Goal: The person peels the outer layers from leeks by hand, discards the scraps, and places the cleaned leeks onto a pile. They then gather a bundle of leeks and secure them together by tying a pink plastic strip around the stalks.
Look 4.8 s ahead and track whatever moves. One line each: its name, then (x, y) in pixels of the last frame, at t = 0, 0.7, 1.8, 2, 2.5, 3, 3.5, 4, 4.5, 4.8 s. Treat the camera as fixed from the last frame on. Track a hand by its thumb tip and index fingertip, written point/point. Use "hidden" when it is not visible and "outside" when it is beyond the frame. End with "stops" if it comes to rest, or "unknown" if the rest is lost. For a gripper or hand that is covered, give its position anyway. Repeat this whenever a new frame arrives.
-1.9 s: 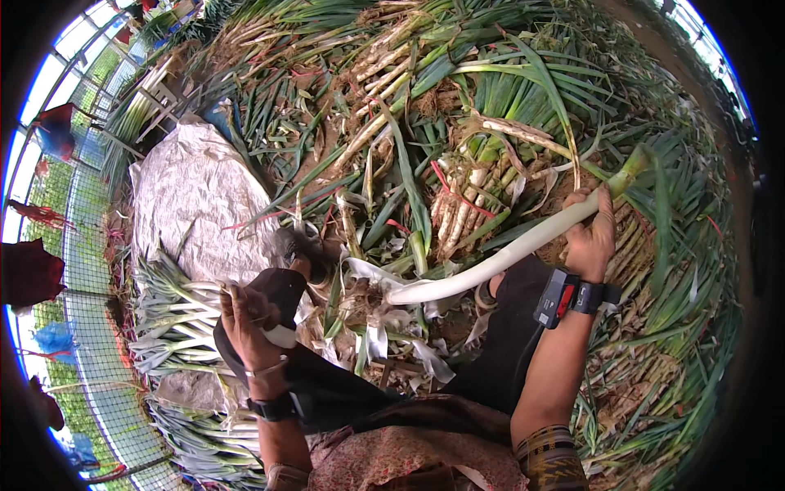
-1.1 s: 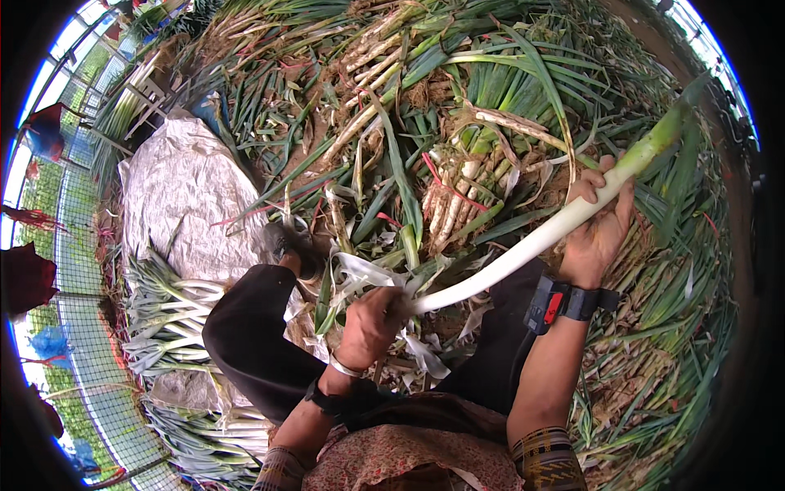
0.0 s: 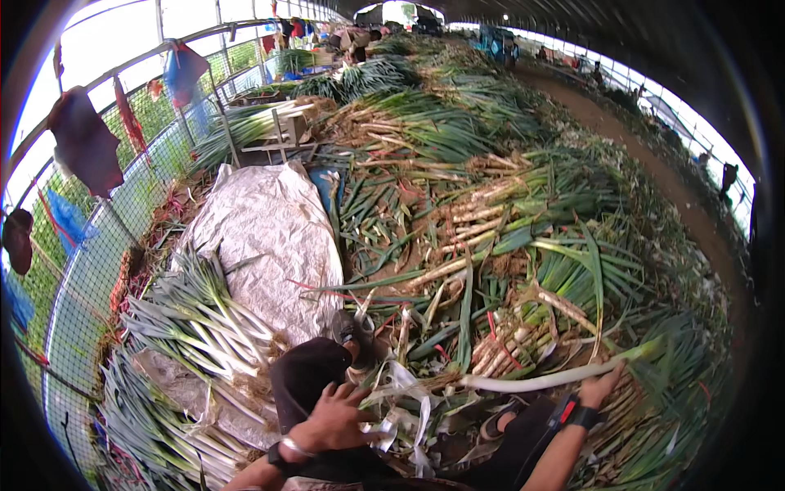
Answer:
long curved peeled leek: (564, 377) (177, 280) hidden hidden hidden hidden hidden hidden hidden hidden
bunch of leek peels and leaf scraps: (411, 383) (411, 383) (418, 427) (426, 414) (374, 405) (729, 191) hidden hidden hidden hidden
long loose leek leaf: (596, 268) (596, 268) (596, 268) (596, 268) (596, 268) (596, 268) (596, 268) (592, 283) (612, 276) hidden
left hand: (376, 430)/(378, 412) (236, 368)/(237, 372) (417, 410)/(419, 398) (419, 393)/(431, 406) (385, 382)/(383, 371) (444, 388)/(445, 369) (515, 354)/(519, 340) (587, 315)/(583, 311) (595, 318)/(597, 301) (573, 349)/(569, 328)
right hand: (625, 358)/(616, 354) (449, 266)/(456, 206) (455, 406)/(462, 414) (420, 410)/(426, 409) (365, 442)/(372, 422) unknown

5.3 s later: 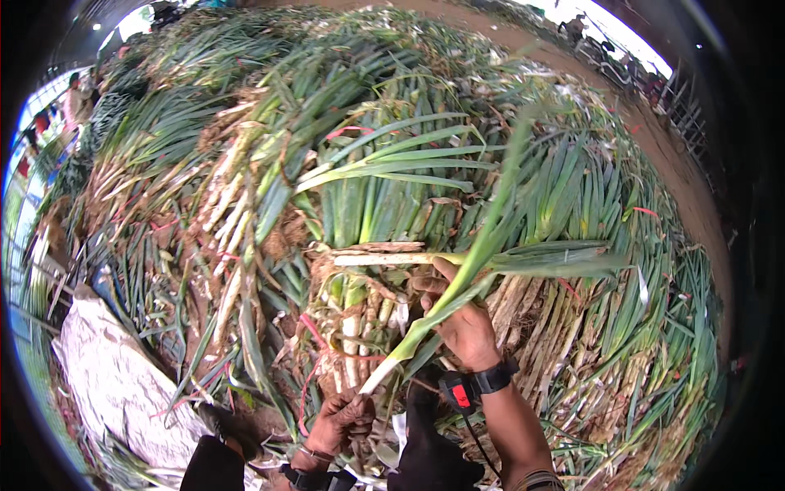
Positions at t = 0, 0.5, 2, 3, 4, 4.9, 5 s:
thin leek: (439, 311) (348, 464) outside (516, 421) hidden hidden hidden
left hand: (360, 401)/(377, 393) outside/(341, 487) outside outside (324, 416)/(324, 408) (320, 376)/(313, 359) (361, 335)/(351, 311)
right hand: (461, 289)/(438, 267) outside (654, 472)/(635, 459) (592, 461)/(570, 464) unknown

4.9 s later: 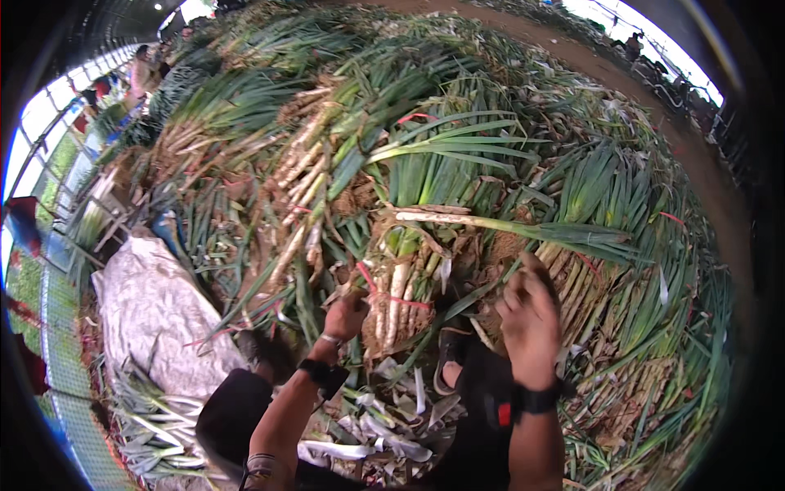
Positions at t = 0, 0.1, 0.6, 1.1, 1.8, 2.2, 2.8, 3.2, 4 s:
thick leek with long straight leaves: (497, 225) (497, 225) (483, 262) (325, 310) (407, 324) (445, 307) (406, 299) (420, 321) (414, 317)
left hand: (373, 305)/(369, 291) (416, 275)/(411, 254) (449, 270)/(449, 261) (329, 361)/(313, 337) (403, 334)/(410, 334) (304, 354)/(300, 356) (421, 313)/(413, 289) (412, 304)/(422, 309) (430, 338)/(412, 324)
right hand: (538, 279)/(531, 257) (564, 283)/(556, 260) (542, 276)/(534, 264) (421, 297)/(409, 268) (440, 273)/(424, 257) (504, 252)/(484, 234) (452, 270)/(458, 241) (449, 266)/(449, 241) (444, 271)/(454, 242)

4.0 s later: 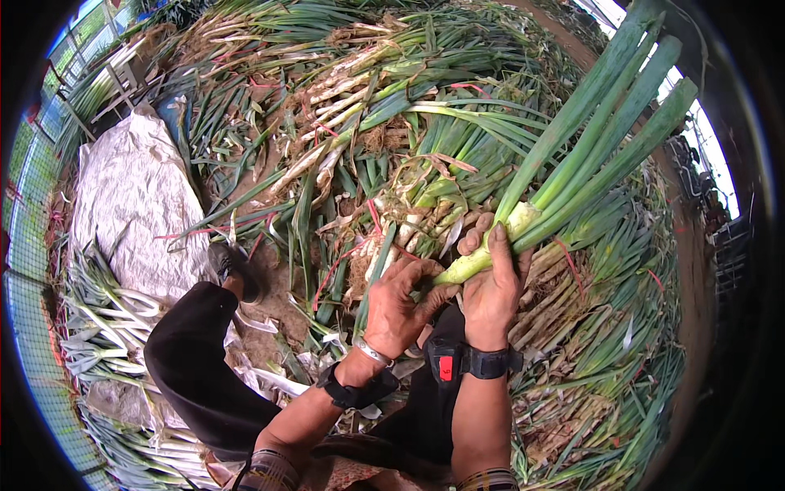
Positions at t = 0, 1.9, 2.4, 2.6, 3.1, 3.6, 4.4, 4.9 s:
thick leek with long straight leaves: (472, 263) (497, 286) (491, 285) (491, 287) (509, 290) (477, 321) (525, 267) hidden
left hand: (452, 292)/(437, 273) (426, 326)/(427, 295) (404, 328)/(411, 307) (380, 313)/(383, 301) (171, 304)/(174, 290) (342, 373)/(347, 342) (171, 437)/(165, 413) (366, 399)/(372, 370)
right hand: (496, 231)/(509, 208) (562, 247)/(559, 222) (555, 243)/(556, 222) (570, 247)/(567, 221) (601, 259)/(589, 256) (575, 256)/(571, 259) (590, 217)/(582, 236) (655, 392)/(661, 376)

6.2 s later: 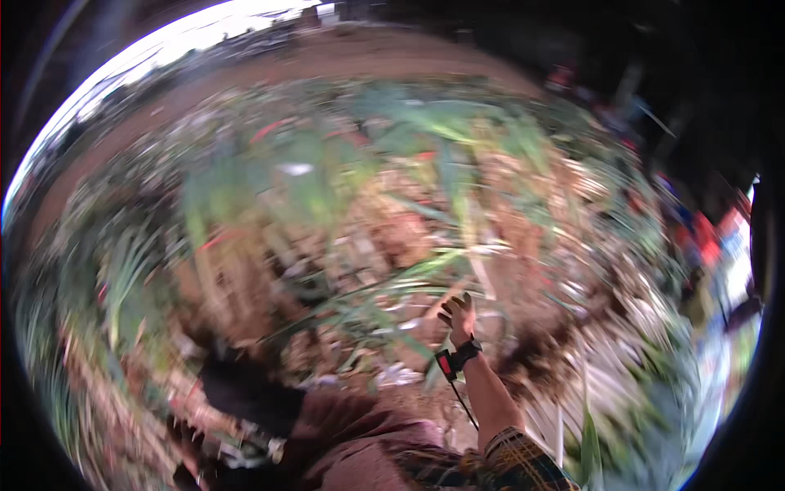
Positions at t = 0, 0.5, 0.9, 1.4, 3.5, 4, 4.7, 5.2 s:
thick leek with broad leaves: (150, 384) (150, 384) (150, 384) (150, 384) (207, 330) (211, 362) (232, 377) (216, 343)
left hand: (190, 410)/(180, 403) (174, 457)/(165, 451) (216, 380)/(206, 382) (170, 406)/(155, 409) (282, 482)/(273, 480) (174, 376)/(162, 371) (175, 393)/(180, 383) (189, 376)/(163, 376)
right hand: (477, 305)/(481, 293) (138, 338)/(129, 330) (167, 297)/(167, 294) (145, 310)/(149, 314) (125, 301)/(131, 302) (139, 370)/(137, 322) (135, 369)/(132, 361) (141, 344)/(145, 325)

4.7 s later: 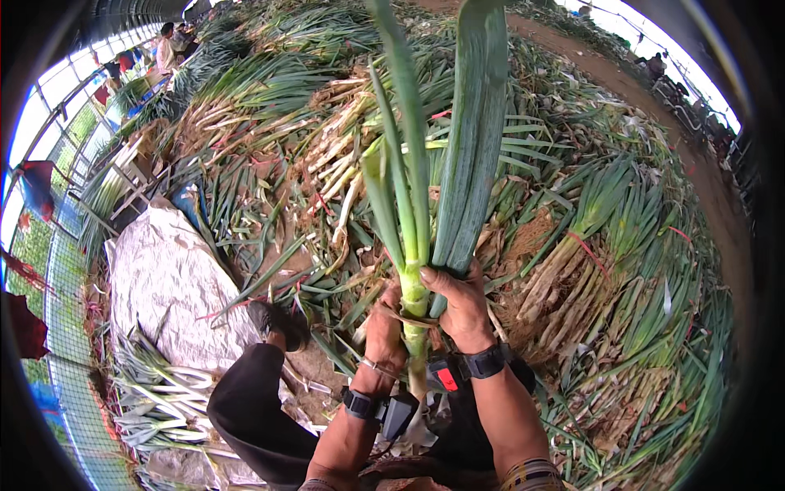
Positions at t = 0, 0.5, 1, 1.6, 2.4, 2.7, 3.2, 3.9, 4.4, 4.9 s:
thick leek with broad leaves: (415, 298) (443, 265) (432, 293) (472, 272) (492, 269) (473, 273) (472, 274) (515, 267) (536, 280) (538, 283)
left hand: (395, 296)/(408, 290) (435, 311)/(410, 274) (408, 294)/(420, 292) (438, 311)/(423, 282) (303, 353)/(274, 320) (432, 316)/(420, 288) (436, 334)/(421, 320) (227, 377)/(206, 353) (410, 368)/(406, 350) (395, 370)/(393, 359)
right hand: (426, 270)/(426, 250) (451, 242)/(466, 222) (419, 265)/(415, 252) (464, 242)/(456, 236) (500, 223)/(506, 216) (462, 249)/(463, 225) (480, 235)/(472, 224) (551, 216)/(543, 221) (528, 227)/(527, 206) (531, 227)/(527, 200)

